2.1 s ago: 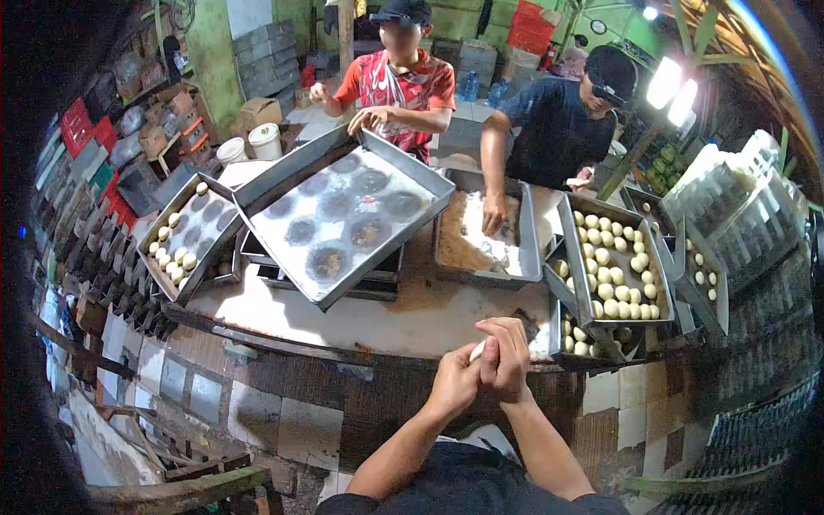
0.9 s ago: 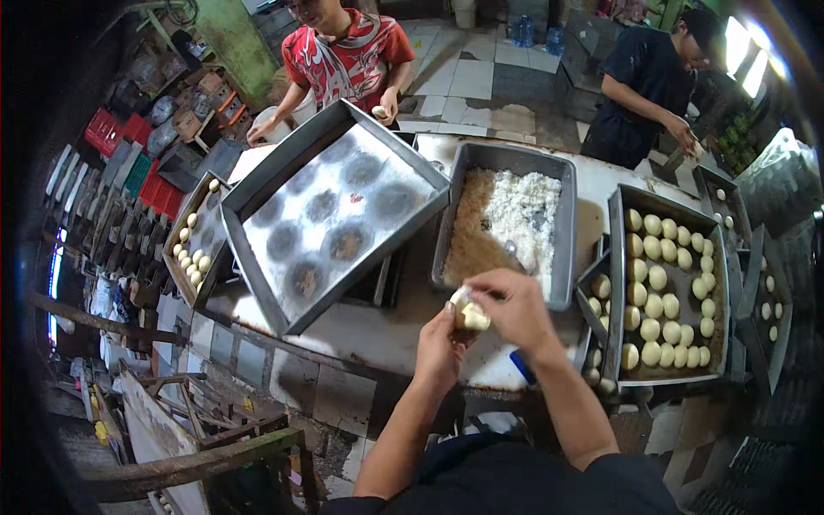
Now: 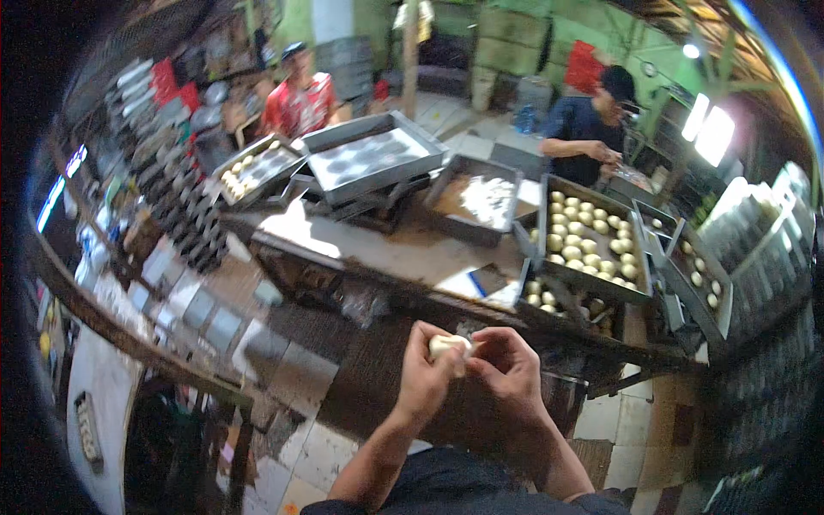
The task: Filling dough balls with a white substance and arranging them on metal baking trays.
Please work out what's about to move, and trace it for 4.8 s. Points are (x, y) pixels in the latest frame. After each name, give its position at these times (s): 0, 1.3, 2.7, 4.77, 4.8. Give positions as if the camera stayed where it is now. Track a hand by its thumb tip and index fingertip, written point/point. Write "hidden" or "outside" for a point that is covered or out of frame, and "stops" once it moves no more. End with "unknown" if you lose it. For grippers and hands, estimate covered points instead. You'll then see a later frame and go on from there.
left hand: (461, 348)/(452, 339) (765, 351)/(764, 348) (703, 429)/(704, 418) (533, 291)/(530, 288) (531, 280)/(532, 277)
right hand: (471, 362)/(474, 346) (762, 349)/(766, 351) (698, 423)/(680, 429) (551, 275)/(549, 261) (541, 262)/(540, 251)

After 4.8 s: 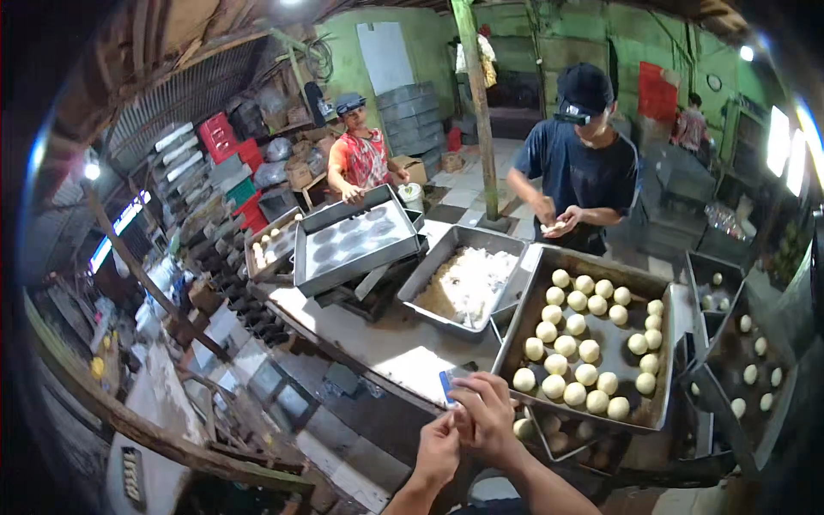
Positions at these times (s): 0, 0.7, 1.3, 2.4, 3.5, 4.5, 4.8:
pale dough ball: (455, 415) (374, 337) (395, 323) (422, 416) hidden (734, 348) (728, 346)
left hand: (462, 419)/(468, 415) (362, 327)/(376, 330) (387, 317)/(398, 322) (410, 406)/(425, 398) outside (770, 394)/(775, 369) (732, 371)/(731, 350)
right hand: (456, 410)/(458, 395) (436, 303)/(440, 302) (448, 306)/(454, 305) (425, 442)/(419, 414) outside (744, 363)/(738, 351) (774, 413)/(775, 402)

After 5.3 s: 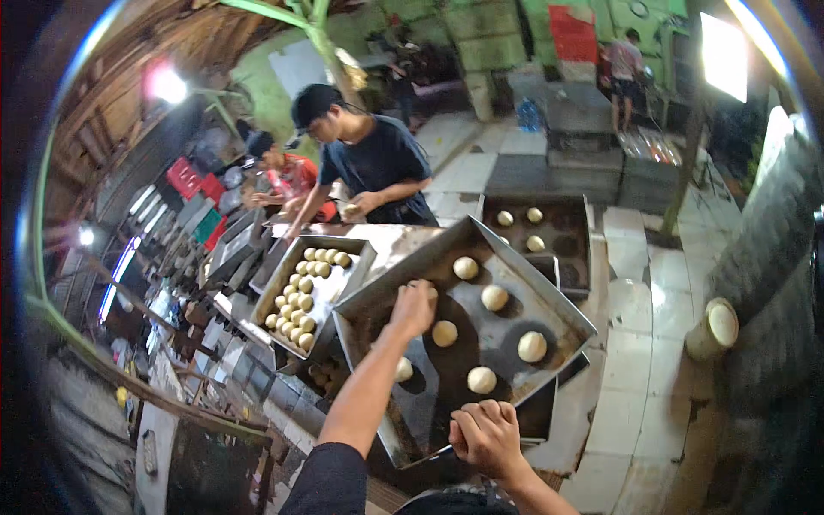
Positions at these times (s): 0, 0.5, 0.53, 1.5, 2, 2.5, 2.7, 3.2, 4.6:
pale dough ball: hidden hidden hidden (296, 328) (279, 299) (255, 327) (280, 310) (286, 300) (315, 455)
metal spoon: hidden hidden hidden hidden (255, 269) (273, 279) (280, 283) (294, 282) (294, 282)
left hand: (430, 300)/(429, 289) (323, 328)/(321, 319) (323, 331)/(322, 322) (275, 318)/(283, 309) (247, 285)/(257, 285) (238, 311)/(244, 312) (255, 295)/(262, 295) (256, 281)/(269, 280) (272, 457)/(287, 456)
right hand: (459, 422)/(460, 417) (503, 416)/(506, 402) (507, 415)/(512, 397) (264, 303)/(266, 301) (272, 273)/(275, 272) (291, 287)/(292, 285) (275, 277)/(276, 276) (257, 289)/(260, 264) (275, 478)/(265, 467)

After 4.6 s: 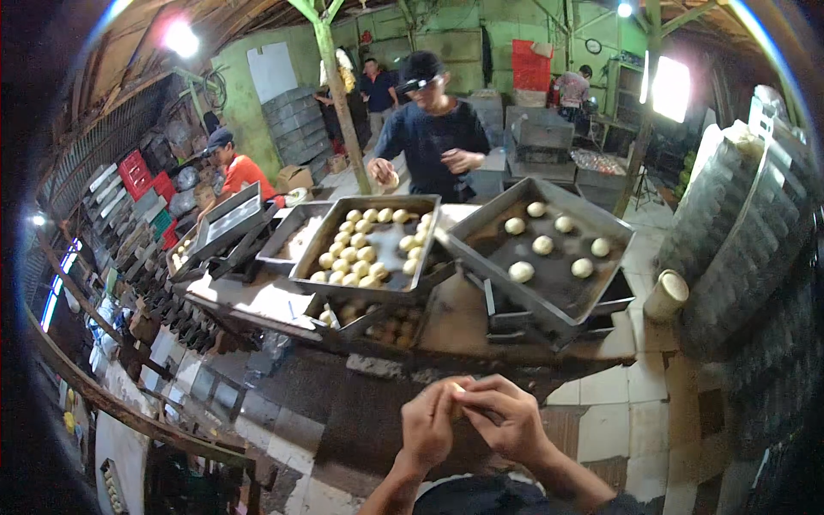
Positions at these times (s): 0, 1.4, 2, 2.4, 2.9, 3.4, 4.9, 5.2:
pale dough ball: (457, 390) (556, 293) stops
pale dough ball: hidden hidden hidden hidden hidden (411, 269) (235, 281) (245, 284)
left hand: (450, 386)/(464, 379) (270, 356)/(249, 332) (204, 378)/(182, 363) (333, 449)/(332, 452) (211, 354)/(194, 342) (306, 442)/(307, 442) (225, 267)/(232, 269) (235, 273)/(242, 274)
right hand: (468, 408)/(462, 392) (441, 249)/(441, 235) (374, 237)/(369, 216) (361, 249)/(363, 227) (361, 260)/(369, 239) (381, 243)/(394, 243) (301, 250)/(303, 251) (299, 259)/(300, 260)

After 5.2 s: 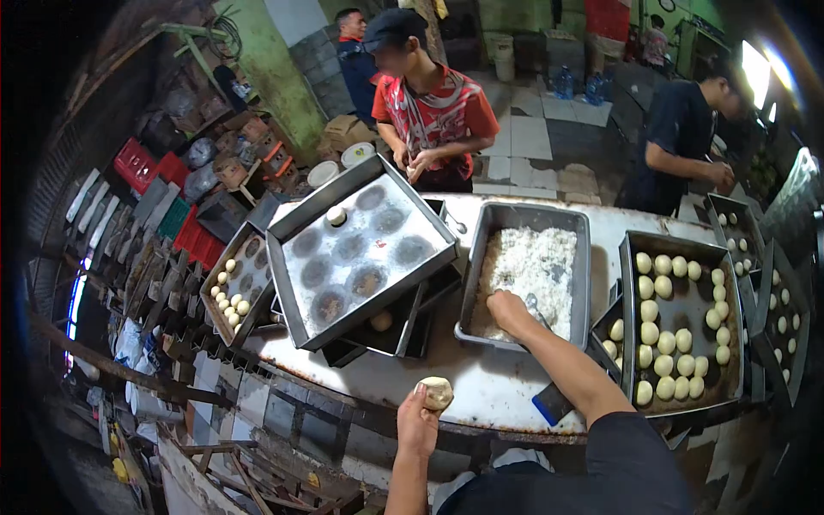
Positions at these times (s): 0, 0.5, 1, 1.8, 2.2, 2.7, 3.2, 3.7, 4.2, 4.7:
pale dough ball: (435, 393) (456, 429) (508, 509) (660, 513) outside outside hidden (769, 334) stops
left hand: (420, 386)/(433, 383) (447, 439)/(465, 430) outside outside unknown
right hand: (498, 311)/(498, 311) (464, 470)/(457, 449) outside outside unknown

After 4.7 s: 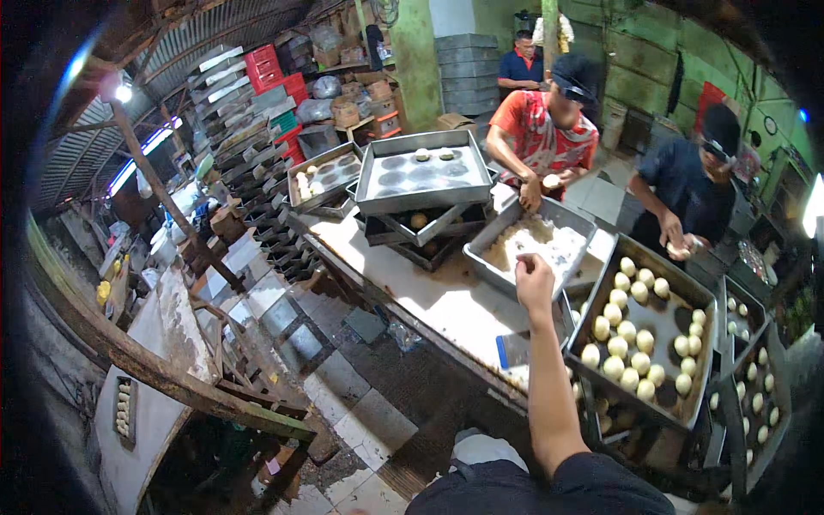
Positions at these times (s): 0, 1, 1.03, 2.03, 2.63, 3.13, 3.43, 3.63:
left hand: (378, 510)/(378, 512) (354, 467)/(360, 469) (355, 473)/(361, 475) (481, 472)/(478, 473) outside outside/(451, 514) outside outside
right hand: (527, 263)/(525, 261) (534, 253)/(535, 252) (538, 256)/(537, 255) (760, 427)/(761, 423) (761, 436)/(762, 434) outside outside outside

